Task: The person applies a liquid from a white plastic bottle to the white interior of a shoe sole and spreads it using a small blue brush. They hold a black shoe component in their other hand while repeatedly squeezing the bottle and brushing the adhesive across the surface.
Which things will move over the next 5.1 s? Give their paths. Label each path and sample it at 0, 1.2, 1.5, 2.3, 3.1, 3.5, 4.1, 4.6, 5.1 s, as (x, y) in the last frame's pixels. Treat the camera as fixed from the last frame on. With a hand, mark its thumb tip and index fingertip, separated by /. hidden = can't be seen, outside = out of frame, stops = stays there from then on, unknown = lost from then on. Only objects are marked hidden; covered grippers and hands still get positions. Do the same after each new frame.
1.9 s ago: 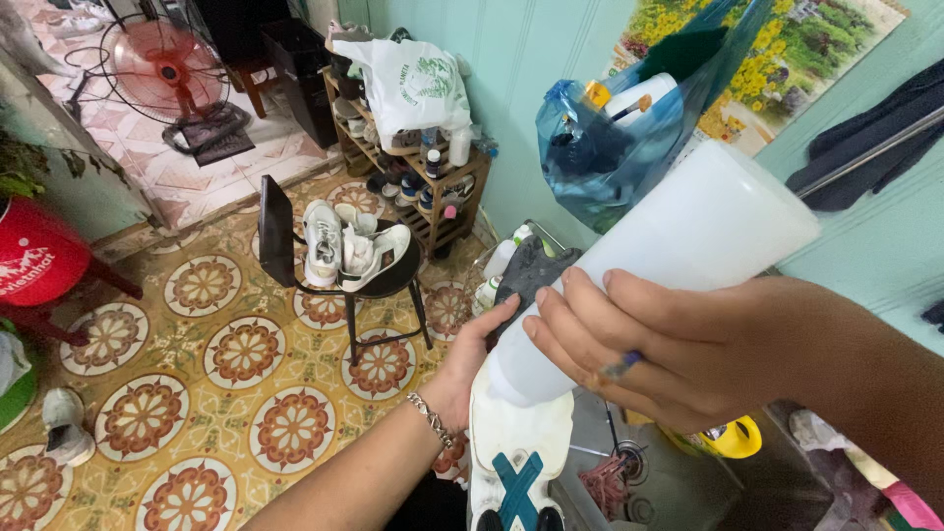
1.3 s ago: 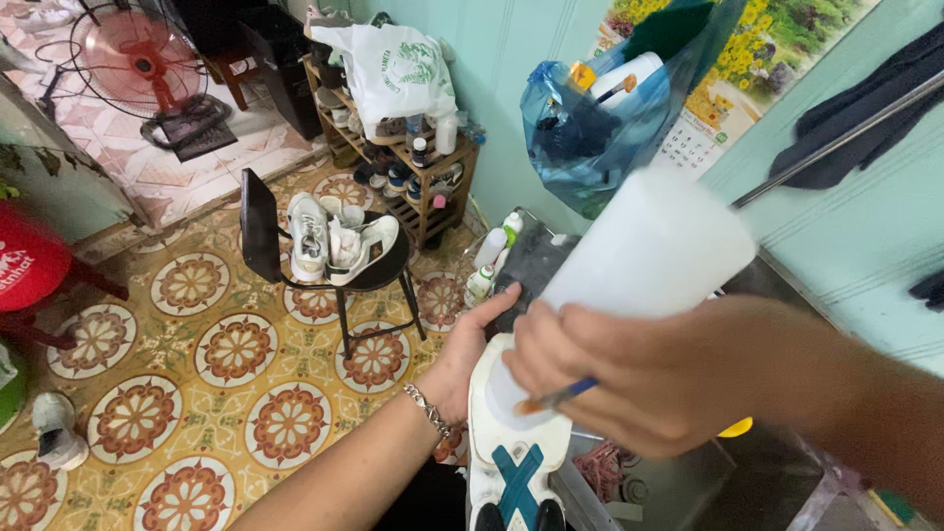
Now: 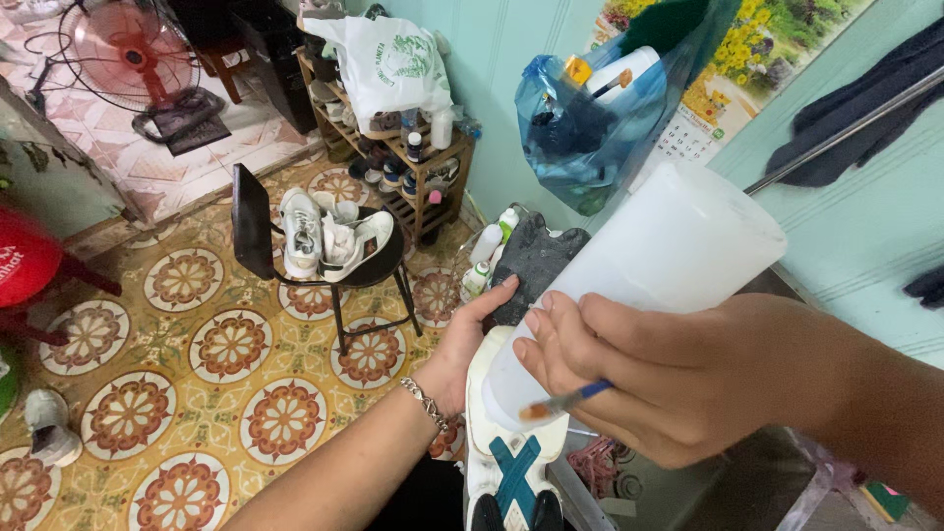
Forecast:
white plastic squeeze bottle: (634, 288) (624, 295) (630, 276) (639, 287) (667, 282) (686, 311) (720, 263) (737, 276) (782, 303)
small blue brush: (572, 397) (528, 419) (546, 395) (589, 368) (641, 349) (676, 383) (723, 297) (723, 320) (769, 333)
white sneaker with peeled-back black outsole: (513, 416) (506, 408) (512, 403) (512, 407) (515, 409) (513, 403) (529, 402) stops
left hand: (513, 280)/(547, 302) (513, 284)/(548, 319) (512, 289)/(545, 319) (514, 283)/(547, 325) (515, 282)/(554, 315) (517, 280)/(559, 301) (524, 278)/(562, 297) (521, 276)/(559, 293) (527, 275)/(572, 294)
right hand: (622, 357)/(574, 332) (545, 388)/(522, 322) (582, 364)/(542, 306) (580, 350)/(539, 329) (600, 327)/(566, 305) (623, 358)/(577, 336) (667, 305)/(621, 274) (669, 316)/(640, 277) (715, 352)/(679, 311)

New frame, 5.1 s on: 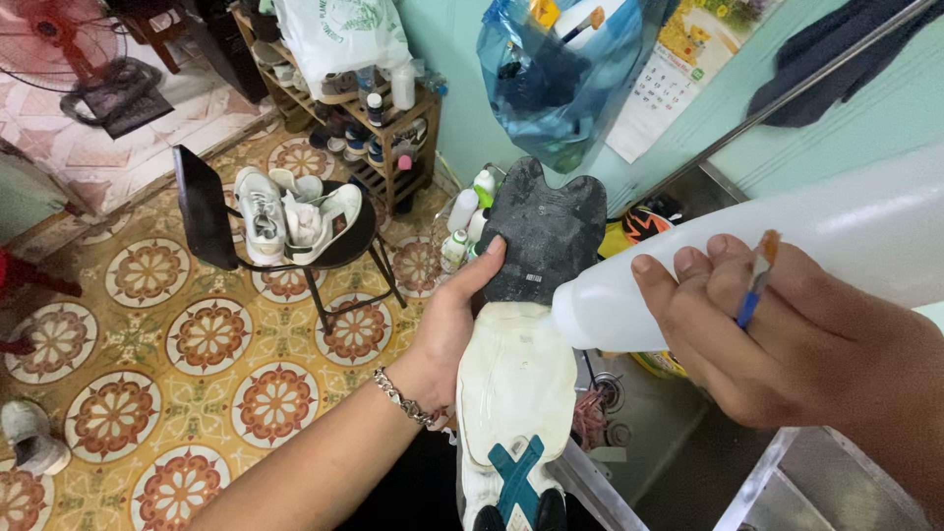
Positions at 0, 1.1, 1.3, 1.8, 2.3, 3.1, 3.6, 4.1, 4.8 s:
white plastic squeeze bottle: (767, 254) (802, 322) (797, 289) (795, 360) (780, 280) (786, 405) (676, 476) (614, 415) (564, 390)
small blue brush: (754, 288) (793, 367) (765, 313) (783, 412) (734, 309) (916, 418) (746, 508) hidden hidden
white sneaker with peeled-back black outsole: (516, 376) (526, 379) (529, 382) (516, 376) (533, 394) (513, 384) (490, 396) (469, 387) (484, 360)
left hand: (498, 243)/(547, 260) (521, 250)/(560, 269) (523, 250)/(570, 272) (504, 248)/(546, 265) (532, 255)/(567, 266) (500, 263)/(544, 280) (479, 276)/(518, 296) (457, 294)/(480, 308) (477, 284)/(490, 301)
right hand: (698, 311)/(658, 271) (719, 387)/(682, 339) (698, 337)/(677, 293) (723, 405)/(673, 370) (689, 325)/(660, 284) (755, 388)/(725, 364) (642, 483)/(680, 484) (590, 413)/(610, 404) (560, 413)/(569, 376)

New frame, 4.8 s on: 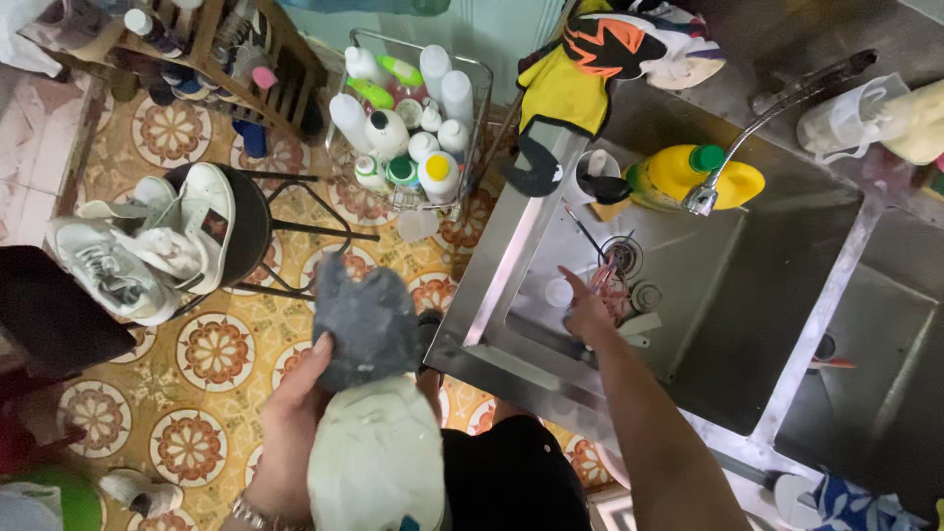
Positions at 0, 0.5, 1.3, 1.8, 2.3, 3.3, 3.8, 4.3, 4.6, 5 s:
small blue brush: hidden (793, 479) outside outside outside outside outside outside outside outside
white sneaker with peeled-back black outsole: (375, 440) (408, 518) outside outside outside outside outside outside outside outside
left hand: (321, 343)/(366, 336) (366, 361)/(426, 360) outside outside/(368, 530) outside outside outside outside outside outside
right hand: (564, 317)/(564, 271) (791, 432)/(770, 372) outside outside outside outside outside outside outside outside

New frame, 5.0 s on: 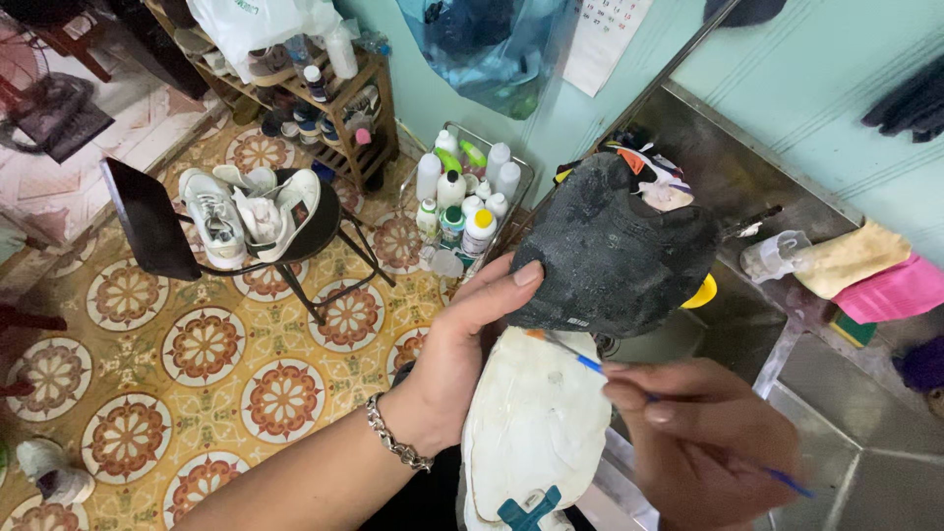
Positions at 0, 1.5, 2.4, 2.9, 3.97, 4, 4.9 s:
small blue brush: (667, 410) (702, 377) (705, 396) (713, 411) (633, 451) (623, 452) (605, 494)
white sneaker with peeled-back black outsole: (537, 401) (528, 384) (521, 381) stops
left hand: (526, 272)/(564, 252) (505, 259)/(547, 239) (490, 254)/(538, 249) (497, 255)/(542, 250) (509, 261)/(540, 269) (510, 260)/(539, 269) (505, 259)/(528, 268)
right hand: (616, 396)/(659, 407) (637, 370)/(680, 398) (664, 390)/(709, 412) (681, 401)/(728, 424) (580, 458)/(622, 480) (581, 459)/(622, 481) (570, 509)/(605, 514)

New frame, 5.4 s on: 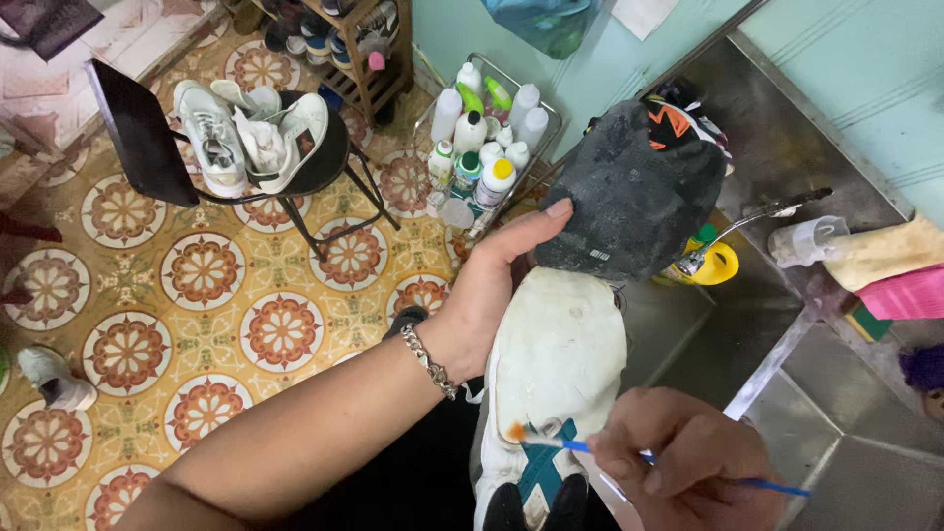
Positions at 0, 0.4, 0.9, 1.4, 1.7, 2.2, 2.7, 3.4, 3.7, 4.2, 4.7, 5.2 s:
small blue brush: (656, 462) (687, 428) (697, 438) (670, 459) (675, 465) (661, 468) (711, 463) (725, 471) (747, 437) (704, 460) (723, 473) (772, 433)
left hand: (557, 209)/(583, 225) (552, 208)/(587, 220) (554, 207)/(587, 215) (556, 208)/(593, 217) (559, 207)/(594, 213) (556, 207)/(593, 216) (544, 204)/(587, 215) (548, 205)/(593, 210) (551, 206)/(596, 213) (560, 202)/(603, 212) (556, 203)/(600, 213) (564, 207)/(610, 215)
right hand: (599, 449)/(662, 471) (618, 410)/(680, 435) (644, 422)/(693, 451) (630, 452)/(671, 470) (640, 460)/(677, 482) (629, 454)/(679, 476) (656, 466)/(710, 490) (673, 455)/(720, 478) (696, 420)/(753, 450) (666, 423)/(731, 466) (674, 431)/(740, 458) (717, 430)/(776, 449)

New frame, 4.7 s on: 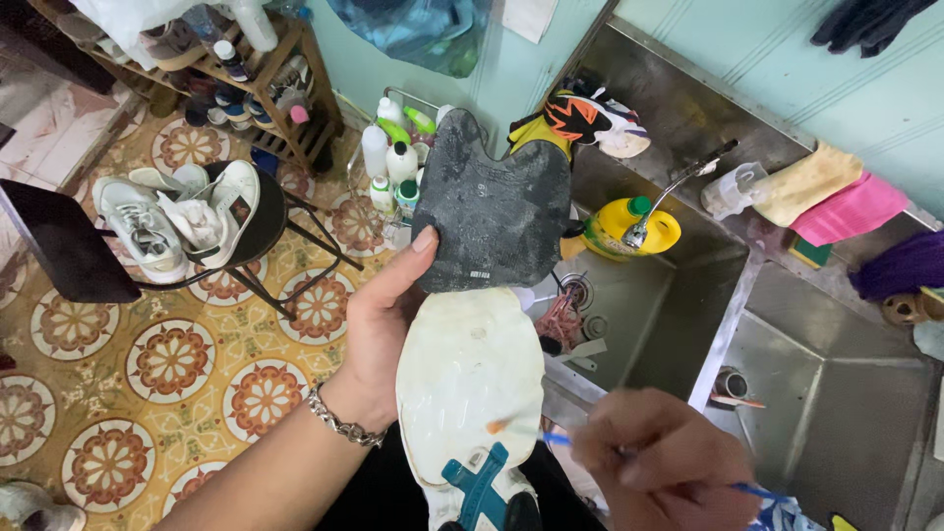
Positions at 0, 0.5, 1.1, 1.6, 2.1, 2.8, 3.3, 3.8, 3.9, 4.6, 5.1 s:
small blue brush: (634, 460) (672, 410) (610, 455) (675, 439) (676, 431) (645, 453) (669, 448) (706, 411) (701, 374) (656, 488) (683, 441)
white sneaker with peeled-back black outsole: (469, 361) (471, 366) (462, 359) (465, 358) (470, 357) (476, 359) (475, 364) (479, 373) (480, 377) (481, 376) (484, 384)
left hand: (425, 238)/(478, 234) (431, 240)/(486, 235) (420, 238)/(473, 231) (421, 240)/(472, 230) (427, 235)/(478, 229) (437, 235)/(492, 239) (439, 238)/(502, 234) (442, 243)/(495, 235) (444, 247)/(499, 237) (444, 243)/(499, 234) (453, 249)/(502, 221)
right hand: (587, 429)/(644, 442) (625, 418)/(678, 424) (628, 501)/(636, 492) (658, 445)/(683, 467) (651, 447)/(676, 455) (654, 430)/(686, 451) (767, 476)/(685, 473) (693, 428)/(711, 441) (659, 363)/(705, 394) (692, 494)/(649, 499) (785, 489)/(699, 477)

